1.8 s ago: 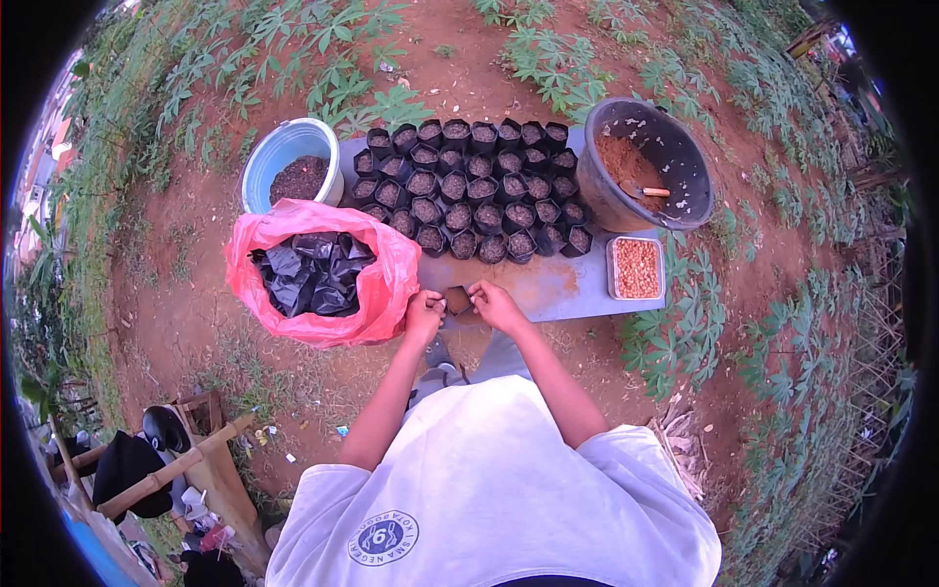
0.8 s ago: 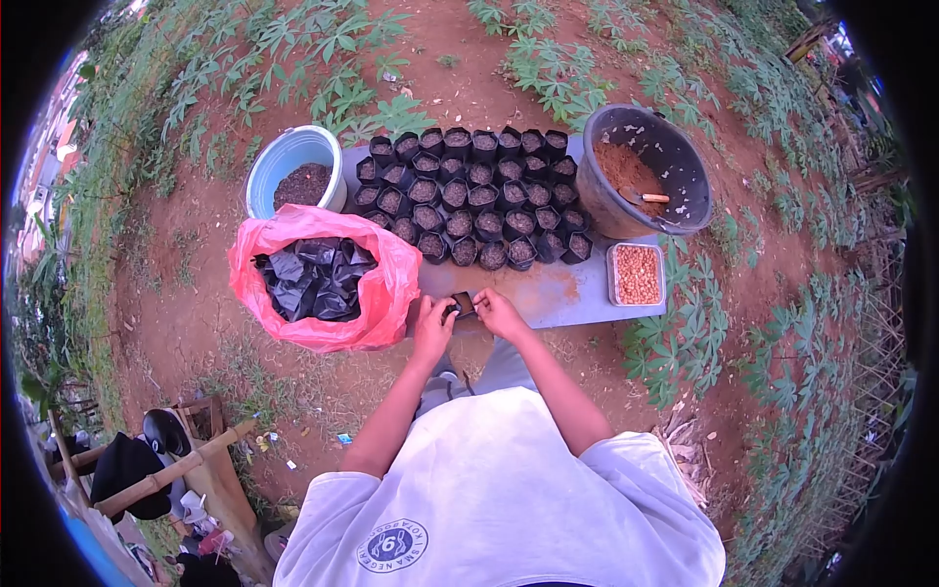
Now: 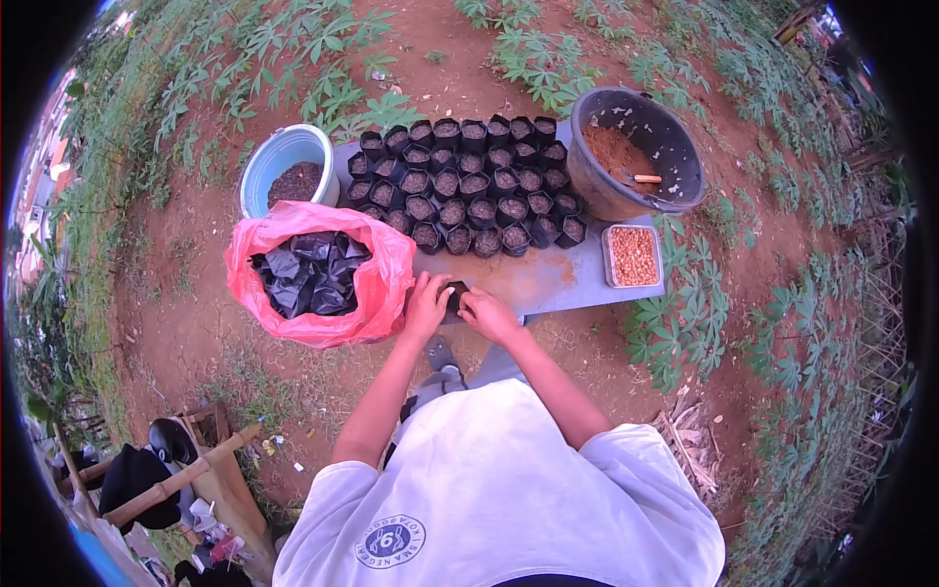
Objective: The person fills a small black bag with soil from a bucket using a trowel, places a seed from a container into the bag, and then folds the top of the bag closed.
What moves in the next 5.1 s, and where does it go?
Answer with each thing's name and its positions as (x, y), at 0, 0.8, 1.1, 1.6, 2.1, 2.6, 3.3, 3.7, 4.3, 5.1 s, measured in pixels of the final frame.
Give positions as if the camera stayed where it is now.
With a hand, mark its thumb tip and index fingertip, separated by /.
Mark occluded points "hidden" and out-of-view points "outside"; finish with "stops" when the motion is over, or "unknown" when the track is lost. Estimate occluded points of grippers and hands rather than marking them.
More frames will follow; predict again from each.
left hand: (451, 291)/(448, 278) (452, 283)/(446, 281) (441, 300)/(434, 292) (455, 313)/(446, 294) (457, 310)/(445, 284) (458, 309)/(450, 284) (457, 308)/(452, 288) (457, 307)/(454, 285) (457, 309)/(458, 288) (456, 309)/(458, 294)
right hand: (463, 314)/(467, 307) (466, 318)/(471, 311) (481, 304)/(479, 294) (474, 306)/(468, 284) (473, 306)/(468, 286) (471, 311)/(473, 299) (469, 314)/(475, 309) (484, 302)/(488, 298) (469, 289)/(476, 282) (458, 281)/(462, 275)

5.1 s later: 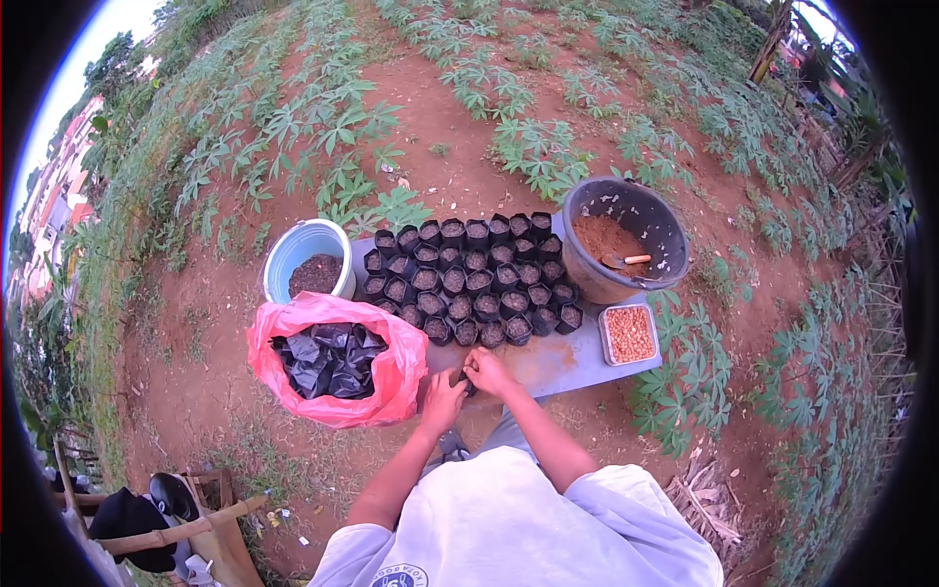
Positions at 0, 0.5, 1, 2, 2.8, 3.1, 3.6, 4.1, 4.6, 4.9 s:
right hand: (466, 370)/(470, 364) (483, 395)/(480, 377) (472, 389)/(479, 373) (482, 386)/(483, 369) (483, 382)/(479, 365) (481, 383)/(472, 362) (486, 381)/(474, 367) (487, 383)/(475, 374) (476, 385)/(467, 380) (483, 381)/(473, 377)

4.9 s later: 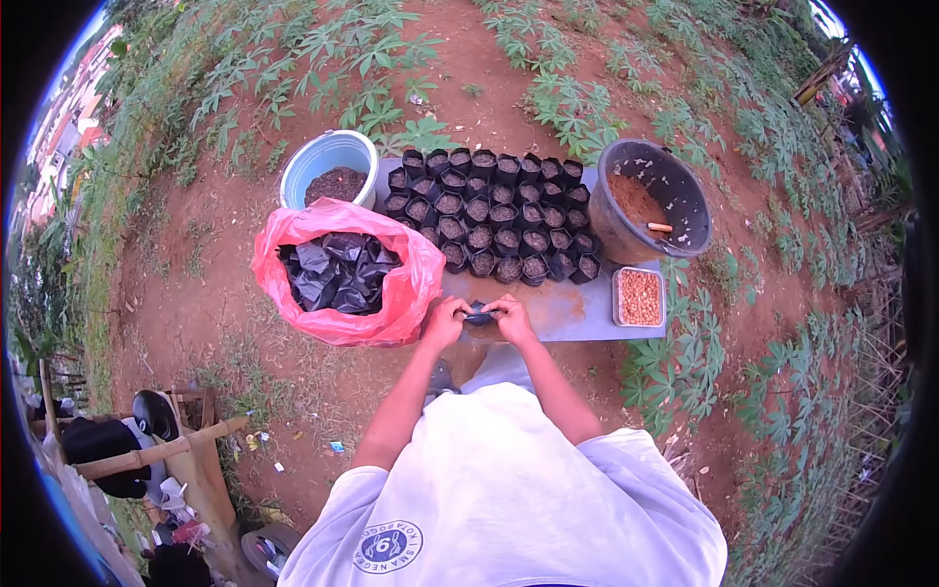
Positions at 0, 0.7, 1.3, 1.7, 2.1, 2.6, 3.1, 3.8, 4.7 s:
small black soil-filled bag: (477, 314) (495, 312) (495, 312) (496, 311) (498, 312) (496, 315) (491, 315) (482, 310) (478, 308)
left hand: (459, 315)/(467, 313) (477, 317)/(485, 313) (478, 315)/(486, 311) (479, 318)/(488, 312) (481, 322)/(490, 314) (489, 312)/(481, 315) (484, 316)/(473, 315) (484, 301)/(472, 300) (471, 295)/(469, 296)
right hand: (493, 315)/(483, 309) (513, 313)/(500, 309) (515, 312)/(503, 308) (518, 314)/(504, 310) (522, 315)/(505, 308) (512, 314)/(502, 310) (496, 316)/(498, 310) (487, 304)/(491, 304) (485, 306)/(488, 308)

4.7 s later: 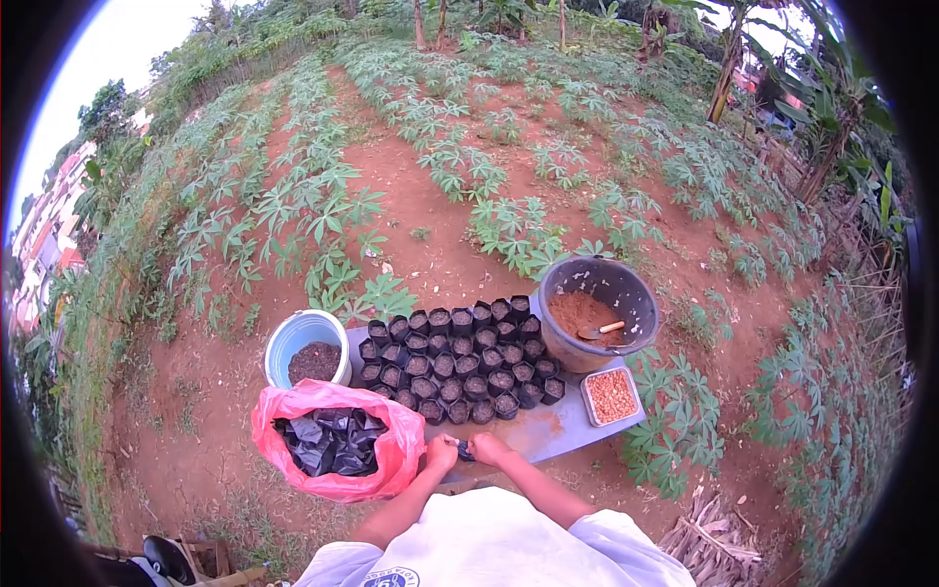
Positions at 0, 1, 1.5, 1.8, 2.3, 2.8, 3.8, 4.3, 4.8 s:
left hand: (455, 440)/(453, 441) (457, 439)/(455, 439) (452, 440)/(449, 440) (453, 441)/(451, 440) (459, 448)/(448, 442) (464, 457)/(452, 458) (468, 456)/(455, 456) (462, 457)/(454, 455) (459, 459)/(450, 454)

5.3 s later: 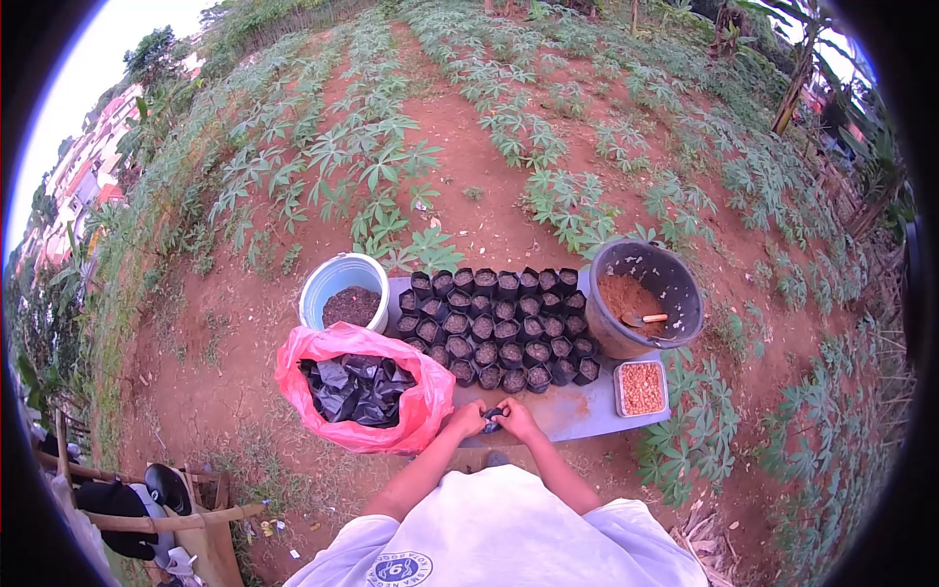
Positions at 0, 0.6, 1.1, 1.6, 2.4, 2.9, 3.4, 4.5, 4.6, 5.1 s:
right hand: (493, 419)/(500, 409) (495, 416)/(496, 409) (497, 413)/(496, 408) (498, 412)/(498, 407) (501, 416)/(498, 412) (502, 417)/(499, 412) (504, 422)/(498, 417) (513, 446)/(499, 417) (512, 442)/(498, 411) (505, 444)/(490, 415)

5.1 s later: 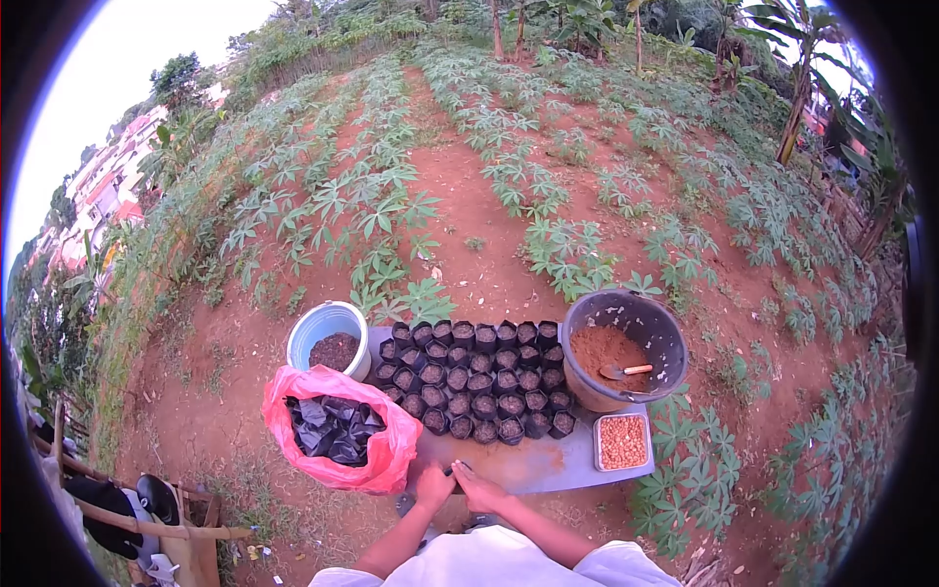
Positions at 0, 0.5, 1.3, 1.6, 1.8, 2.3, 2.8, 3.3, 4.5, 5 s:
right hand: (470, 492)/(457, 464) (466, 482)/(458, 467) (459, 474)/(466, 467) (463, 468)/(469, 457) (461, 469)/(463, 457) (463, 467)/(465, 462) (466, 467)/(468, 463) (466, 474)/(465, 469) stops

